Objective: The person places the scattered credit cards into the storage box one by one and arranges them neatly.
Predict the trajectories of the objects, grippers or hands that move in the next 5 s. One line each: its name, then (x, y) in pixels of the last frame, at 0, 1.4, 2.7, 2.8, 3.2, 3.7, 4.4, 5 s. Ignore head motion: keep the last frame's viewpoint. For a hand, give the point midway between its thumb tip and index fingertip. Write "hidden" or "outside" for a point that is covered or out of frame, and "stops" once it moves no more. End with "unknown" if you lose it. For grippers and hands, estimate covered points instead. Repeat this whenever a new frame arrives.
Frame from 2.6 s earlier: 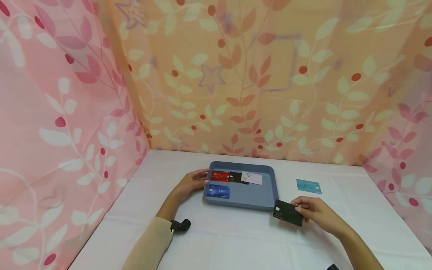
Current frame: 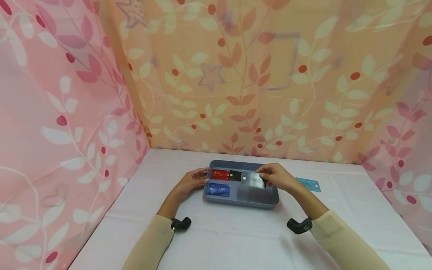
black credit card: (253, 180) (244, 187) (240, 190) stops
right hand: (257, 175) (248, 182) (243, 185) (243, 185) (244, 186) (244, 187) (245, 187) (246, 184)

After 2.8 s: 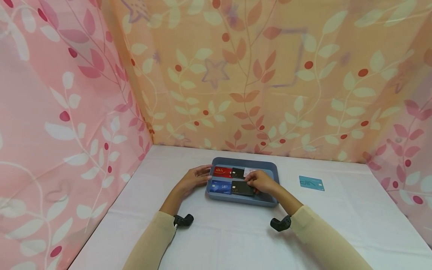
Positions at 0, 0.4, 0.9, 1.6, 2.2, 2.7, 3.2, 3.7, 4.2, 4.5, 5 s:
right hand: (246, 183) (247, 184) (247, 185) (248, 186) (249, 182) (252, 180) (260, 177) (272, 173) (288, 171) (297, 170) (307, 173)

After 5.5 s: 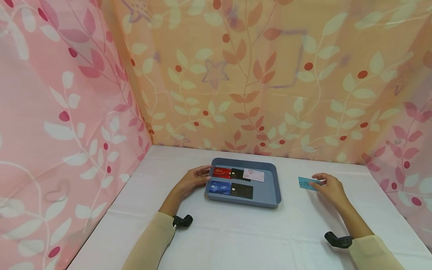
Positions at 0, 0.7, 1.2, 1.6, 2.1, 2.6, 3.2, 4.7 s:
right hand: (312, 181) (312, 184) (311, 187) (312, 188) (313, 189) (314, 188) (317, 188) (326, 188)

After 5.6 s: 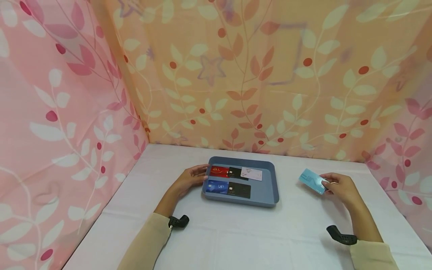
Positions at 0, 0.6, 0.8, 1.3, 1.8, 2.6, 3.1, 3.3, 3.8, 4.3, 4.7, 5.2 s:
light blue credit card: (313, 181) (303, 178) (299, 178) (290, 180) (284, 182) (272, 185) (265, 186) (262, 186) (257, 188) (254, 190) stops
right hand: (323, 181) (311, 176) (307, 176) (298, 178) (291, 180) (278, 182) (271, 182) (267, 182) (262, 184) (259, 186) stops

